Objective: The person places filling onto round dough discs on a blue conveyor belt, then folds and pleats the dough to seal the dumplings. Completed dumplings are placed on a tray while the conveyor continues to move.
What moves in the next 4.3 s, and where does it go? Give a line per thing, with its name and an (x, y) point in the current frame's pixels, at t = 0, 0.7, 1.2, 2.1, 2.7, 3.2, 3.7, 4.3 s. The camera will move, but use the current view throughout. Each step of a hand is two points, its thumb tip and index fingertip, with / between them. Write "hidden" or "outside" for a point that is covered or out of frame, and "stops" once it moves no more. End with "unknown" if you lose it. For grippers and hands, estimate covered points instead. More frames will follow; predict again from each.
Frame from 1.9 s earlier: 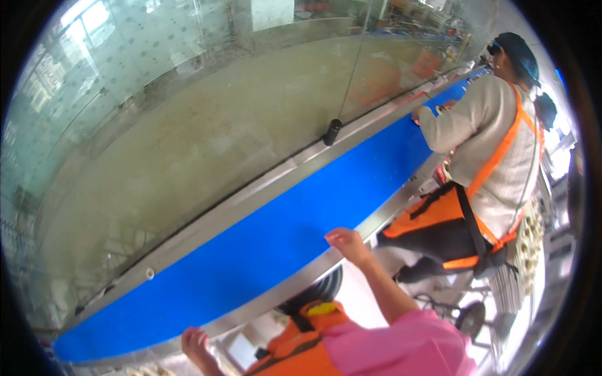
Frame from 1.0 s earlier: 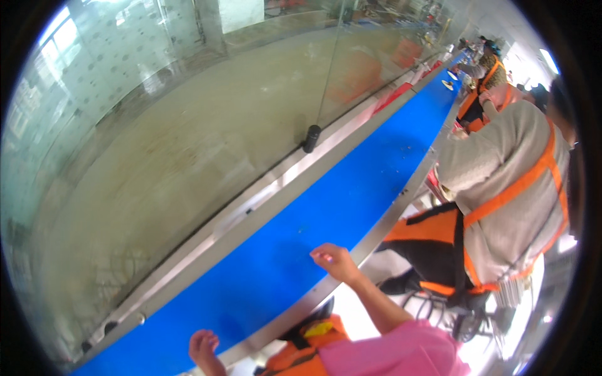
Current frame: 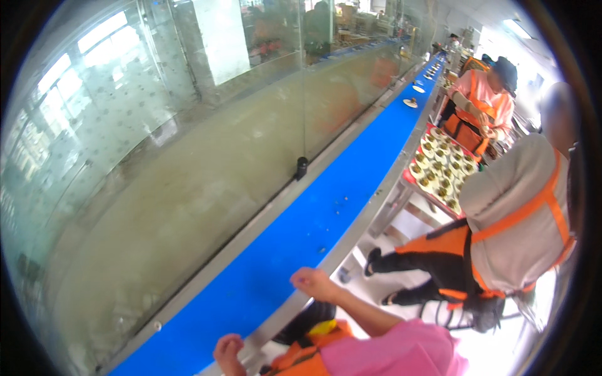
round dough disc with filling: (410, 103) (410, 103) (410, 103) (410, 103) (364, 159) (345, 177) (322, 200) (308, 236)
left hand: (233, 343)/(234, 339) (236, 357)/(237, 352) (239, 331)/(243, 328) (245, 309)/(249, 306) (247, 307)/(251, 305) (253, 303)/(256, 300) (275, 277)/(277, 272) (261, 321)/(262, 316)
right hand: (295, 284)/(293, 281) (287, 291)/(285, 288) (327, 239)/(324, 236) (382, 171)/(378, 168) (374, 155)/(380, 156) (351, 181)/(353, 169) (330, 205)/(334, 194) (318, 234)/(310, 219)

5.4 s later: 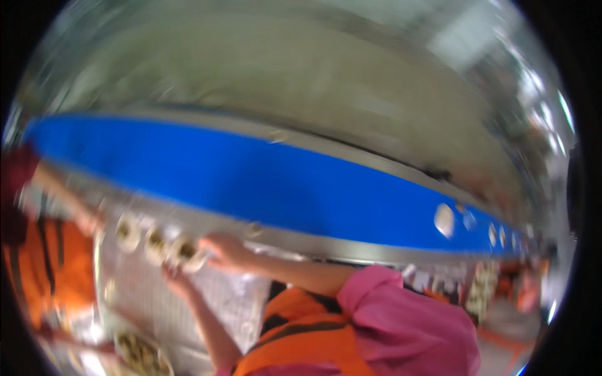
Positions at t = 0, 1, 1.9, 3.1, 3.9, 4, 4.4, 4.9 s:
round dough disc with filling: (188, 252) (265, 276) stops
round dough disc: (444, 220) (428, 210) (434, 201) (324, 287) stops
round dough disc with filling: (492, 234) (492, 234) hidden (450, 217) (423, 227) (388, 268) (363, 296) (363, 296)
round dough disc with filling: (502, 237) (502, 237) (502, 237) (502, 237) (502, 237) (502, 237) (502, 237) (361, 194)
lump of vegetable filling: (460, 208) (440, 205) (438, 202) (327, 282) stops
left hand: (181, 261)/(169, 255) (401, 202)/(393, 195) (417, 204)/(406, 189) (454, 220)/(445, 208) (416, 241)/(408, 234) (384, 283)/(375, 273) (326, 314)/(317, 306) (415, 210)/(402, 187)
right hand: (212, 258)/(207, 245) (415, 212)/(418, 197) (430, 214)/(425, 189) (464, 206)/(462, 206) (437, 217)/(437, 210) (402, 251)/(399, 246) (399, 266)/(398, 263) (427, 185)/(424, 179)

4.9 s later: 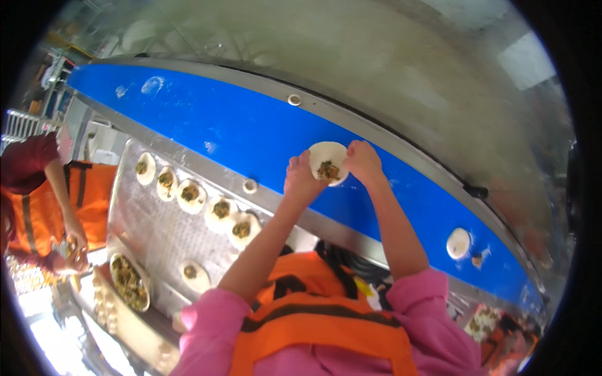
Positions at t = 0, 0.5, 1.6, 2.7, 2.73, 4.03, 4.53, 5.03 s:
round dough disc with filling: (328, 164) (278, 136) (174, 200) (237, 249) (236, 249) hidden hidden hidden
round dough disc: (458, 243) (458, 243) (343, 175) (213, 143) (208, 145) hidden hidden hidden
round dough disc with filling: hidden hidden hidden hidden hidden (503, 262) (486, 251) (468, 244)
lump of vegetable filling: (477, 260) (477, 260) (347, 186) (209, 156) (204, 158) hidden hidden hidden
left hand: (320, 177)/(309, 154) (267, 145)/(277, 111) (176, 218)/(185, 191) (234, 253)/(228, 240) (234, 253)/(228, 240) (283, 208)/(274, 190) (285, 185)/(276, 168) (234, 192)/(225, 178)
right hand: (351, 159)/(350, 154) (283, 135)/(277, 129) (356, 189)/(357, 161) (227, 151)/(220, 127) (222, 152)/(215, 127) (440, 240)/(444, 233) (478, 256)/(481, 244) (461, 242)/(470, 234)

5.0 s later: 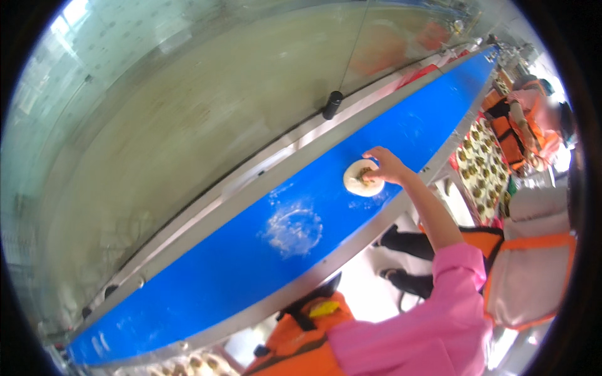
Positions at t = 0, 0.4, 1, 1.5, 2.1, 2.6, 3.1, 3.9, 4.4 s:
round dough disc with filling: (363, 178) (334, 202) (302, 239) outside outside outside outside hidden hidden
left hand: (177, 341)/(166, 337) (191, 371)/(180, 367) outside outside outside outside outside (142, 372)/(141, 370) (135, 336)/(131, 330)
right hand: (364, 177)/(366, 156) (342, 201)/(344, 185) (309, 238)/(298, 219) outside/(176, 369) outside (203, 360)/(196, 356) (241, 328)/(232, 324) (277, 309)/(277, 302) (330, 245)/(330, 237)

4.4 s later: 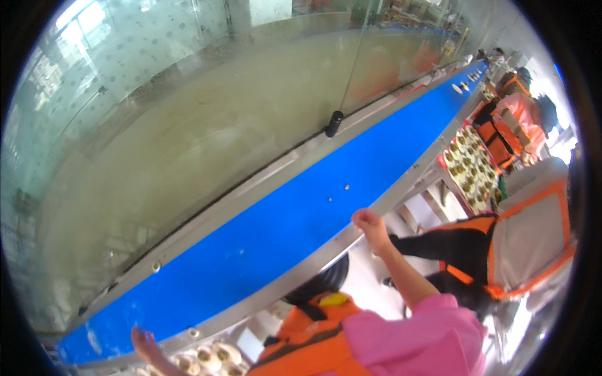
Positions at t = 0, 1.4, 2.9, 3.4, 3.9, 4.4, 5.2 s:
round dough disc: (457, 88) (457, 88) (457, 88) (457, 88) (457, 88) (457, 88) (308, 206)
round dough disc with filling: hidden (453, 94) (453, 94) (453, 94) (453, 94) (453, 94) (369, 168)
lump of vegetable filling: hidden (468, 95) (468, 95) (468, 95) (412, 122) (368, 149) (310, 200)
left hand: (138, 334)/(133, 327) (206, 279)/(205, 272) (238, 274)/(234, 272) (238, 274)/(234, 271) (235, 281)/(231, 277) (281, 236)/(279, 232) (296, 212)/(285, 214)
right hand: (354, 223)/(353, 217) (386, 217)/(385, 213) (404, 169)/(403, 167) (422, 146)/(423, 145) (412, 140)/(403, 132) (358, 169)/(357, 163) (372, 179)/(367, 167)

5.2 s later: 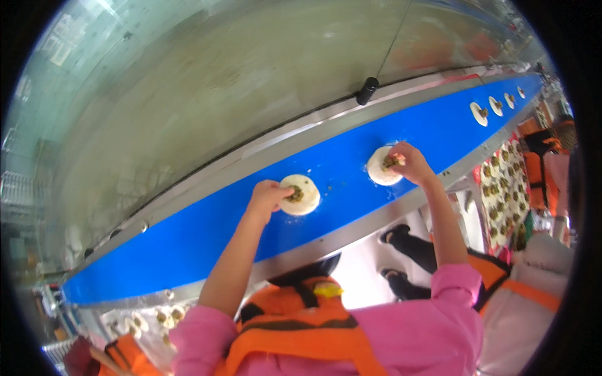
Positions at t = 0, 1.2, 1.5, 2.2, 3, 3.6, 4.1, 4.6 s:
round dough disc: (298, 195) (153, 298) (134, 337) (152, 337) (171, 335) stops
round dough disc with filling: (386, 165) (249, 237) (166, 300) (162, 313) (168, 315) stops
round dough disc with filling: (479, 114) hidden hidden hidden (281, 188) (252, 197) (279, 182) (184, 308)
round dough disc with filling: (496, 106) (496, 106) (496, 106) (496, 106) (496, 106) (336, 169) (346, 159) (325, 147)
lump of vegetable filling: (294, 194) (150, 304) (139, 329) (154, 336) (169, 335) stops
left hand: (293, 190)/(283, 188) (173, 287)/(165, 276) (145, 318)/(144, 313) (156, 329)/(157, 328) (246, 211)/(243, 201) (260, 202)/(246, 204) (287, 193)/(267, 187) (219, 266)/(192, 259)
right hand: (393, 170)/(391, 155) (269, 230)/(257, 211) (183, 298)/(166, 284) (157, 323)/(146, 320) (298, 188)/(288, 176) (338, 173)/(327, 160) (348, 155)/(344, 144) (316, 144)/(319, 136)

